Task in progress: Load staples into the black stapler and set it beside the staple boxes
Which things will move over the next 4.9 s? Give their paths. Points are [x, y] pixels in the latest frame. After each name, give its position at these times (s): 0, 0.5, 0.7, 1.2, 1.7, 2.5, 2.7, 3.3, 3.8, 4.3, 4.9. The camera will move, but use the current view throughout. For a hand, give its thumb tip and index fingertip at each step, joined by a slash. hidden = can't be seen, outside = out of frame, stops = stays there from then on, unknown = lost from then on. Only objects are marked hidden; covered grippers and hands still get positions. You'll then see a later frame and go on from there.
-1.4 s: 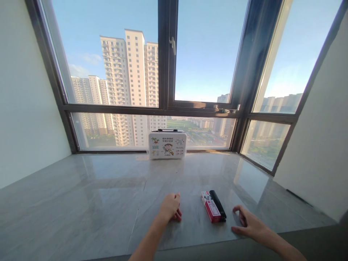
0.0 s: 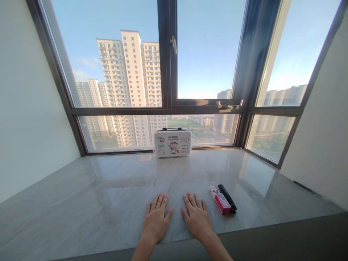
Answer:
black stapler: [227, 199] [227, 199] [227, 199] [227, 199] [227, 199] [199, 199] [181, 201] [183, 203] [183, 203] [187, 205] [174, 202]
small white printed box: [214, 191] [214, 191] [214, 191] [214, 191] [214, 191] [190, 191] [174, 193] stops
pink staple box: [226, 212] [226, 212] [226, 212] [226, 212] [226, 212] [193, 213] [172, 217] [165, 213] stops
pink staple box: [226, 210] [226, 210] [226, 210] [226, 210] [226, 210] [195, 210] [173, 214] [158, 203] [154, 197] stops
pink staple box: [223, 202] [223, 202] [223, 202] [223, 202] [223, 202] [193, 202] [173, 205] [157, 198] [144, 213] stops
left hand: [171, 209]/[168, 196] [171, 209]/[168, 196] [171, 209]/[168, 196] [171, 210]/[168, 196] [171, 209]/[167, 196] [171, 208]/[168, 197] [168, 204]/[166, 197] [160, 200]/[155, 198] [146, 215]/[142, 209] [170, 206]/[167, 196] [174, 230]/[177, 211]

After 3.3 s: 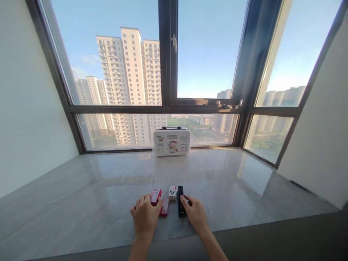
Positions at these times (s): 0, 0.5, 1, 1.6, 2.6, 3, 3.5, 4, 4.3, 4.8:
black stapler: [181, 201] [181, 201] [185, 203] [172, 200] [185, 202] stops
pink staple box: [164, 207] [164, 207] [164, 207] [164, 207] [164, 207] [169, 215] [177, 215] [164, 216] [161, 218] [175, 217]
pink staple box: [156, 202] [152, 195] stops
pink staple box: [156, 196] [143, 211] stops
left hand: [158, 198]/[154, 196] [144, 213]/[140, 207] [168, 204]/[165, 194] [172, 228]/[175, 209] [169, 226]/[171, 210] [169, 228]/[167, 219] [171, 227]/[170, 216] [171, 224]/[172, 215] [172, 225]/[169, 219] [166, 214]/[165, 217]
right hand: [183, 196]/[182, 197] [182, 197]/[182, 199] [185, 202]/[188, 198] [170, 202]/[168, 197] [206, 190]/[202, 192] [192, 208]/[193, 216] [189, 209]/[192, 215] [167, 204]/[168, 205] [168, 213]/[167, 214] [183, 211]/[185, 214]

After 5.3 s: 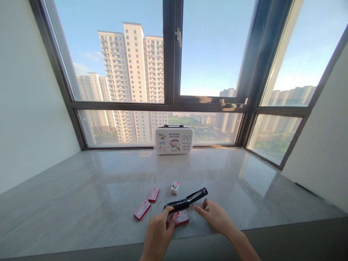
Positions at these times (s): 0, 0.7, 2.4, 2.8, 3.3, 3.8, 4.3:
black stapler: [186, 202] [173, 201] [176, 205] [144, 203] stops
small white printed box: [175, 187] [175, 187] [169, 195] [138, 194] stops
pink staple box: [182, 217] [182, 217] hidden hidden [137, 213] stops
pink staple box: [154, 194] [154, 194] [162, 195] [132, 194] [133, 193] [132, 193] [132, 197]
left hand: [175, 213]/[175, 211] [178, 212]/[179, 214] [168, 209]/[171, 196] [137, 205]/[143, 195] [137, 204]/[142, 195] [134, 204]/[137, 193] [179, 207]/[176, 193]
right hand: [196, 205]/[202, 210] [171, 207]/[174, 200] [175, 202]/[172, 200] [142, 207]/[141, 200] [142, 207]/[140, 200] [151, 202]/[153, 194] [192, 202]/[193, 189]

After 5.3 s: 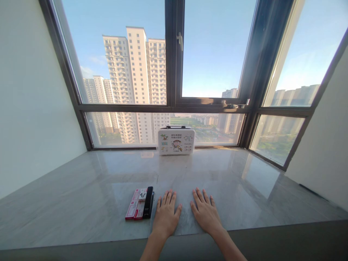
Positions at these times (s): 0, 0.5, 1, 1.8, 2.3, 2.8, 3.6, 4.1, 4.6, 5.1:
black stapler: [148, 202] [148, 202] [148, 202] [148, 202] [148, 202] [148, 200] [185, 197] [189, 197] stops
pink staple box: [139, 211] [139, 211] [139, 211] [139, 211] [139, 211] [139, 211] [139, 211] [140, 209] [177, 215] [193, 212]

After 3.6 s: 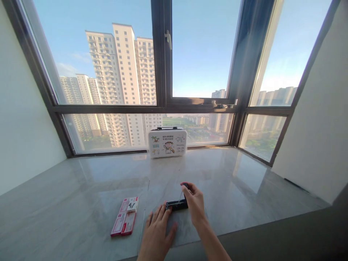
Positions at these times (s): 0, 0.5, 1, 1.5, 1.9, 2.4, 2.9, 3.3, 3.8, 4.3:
pink staple box: [128, 224] [129, 222] [171, 225] [187, 219] [174, 223] [184, 222] [175, 221] [171, 224] stops
left hand: [174, 225]/[173, 209] [139, 230]/[138, 215] [167, 232]/[170, 219] [172, 229]/[171, 212] [172, 230]/[172, 213] [174, 220]/[174, 220] [166, 213]/[163, 206] [166, 212]/[164, 208] stops
right hand: [185, 190]/[183, 187] [203, 209]/[201, 208] [177, 219]/[179, 222] [195, 212]/[197, 213] [182, 219]/[179, 220] [191, 227]/[190, 218] [174, 214]/[174, 212] [167, 206]/[167, 205] [178, 210]/[177, 208] [172, 202]/[174, 198]

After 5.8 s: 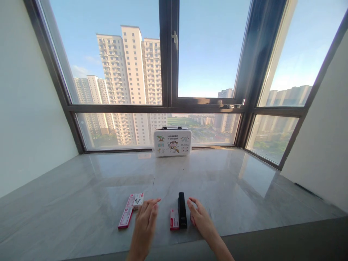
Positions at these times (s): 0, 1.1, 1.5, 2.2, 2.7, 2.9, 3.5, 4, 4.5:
black stapler: [182, 210] [182, 209] [182, 208] [182, 207] [183, 209] [180, 208] [215, 197] [219, 198] [219, 198]
small white printed box: [138, 201] [138, 201] [138, 201] [138, 201] [151, 199] [170, 198] [191, 194] [207, 192] [207, 192]
pink staple box: [175, 220] [175, 220] [175, 220] [176, 224] [177, 226] [172, 226] [212, 212] [218, 213] [218, 213]
pink staple box: [130, 202] [130, 202] [127, 215] [176, 211] [176, 212] [172, 213] [210, 201] [215, 202] [215, 202]
pink staple box: [125, 218] [176, 214] [175, 215] [176, 223] [176, 224] [172, 225] [212, 211] [217, 210] [217, 210]
left hand: [156, 211]/[158, 200] [170, 218]/[170, 196] [128, 223]/[128, 215] [183, 226]/[178, 200] [154, 194]/[147, 208] [171, 196]/[166, 211] unknown
right hand: [189, 201]/[187, 200] [182, 208]/[180, 205] [182, 208]/[180, 205] [183, 207]/[181, 204] [179, 232]/[182, 208] [176, 230]/[175, 211] [213, 214]/[211, 208] [231, 220]/[240, 225] [183, 210]/[187, 214]

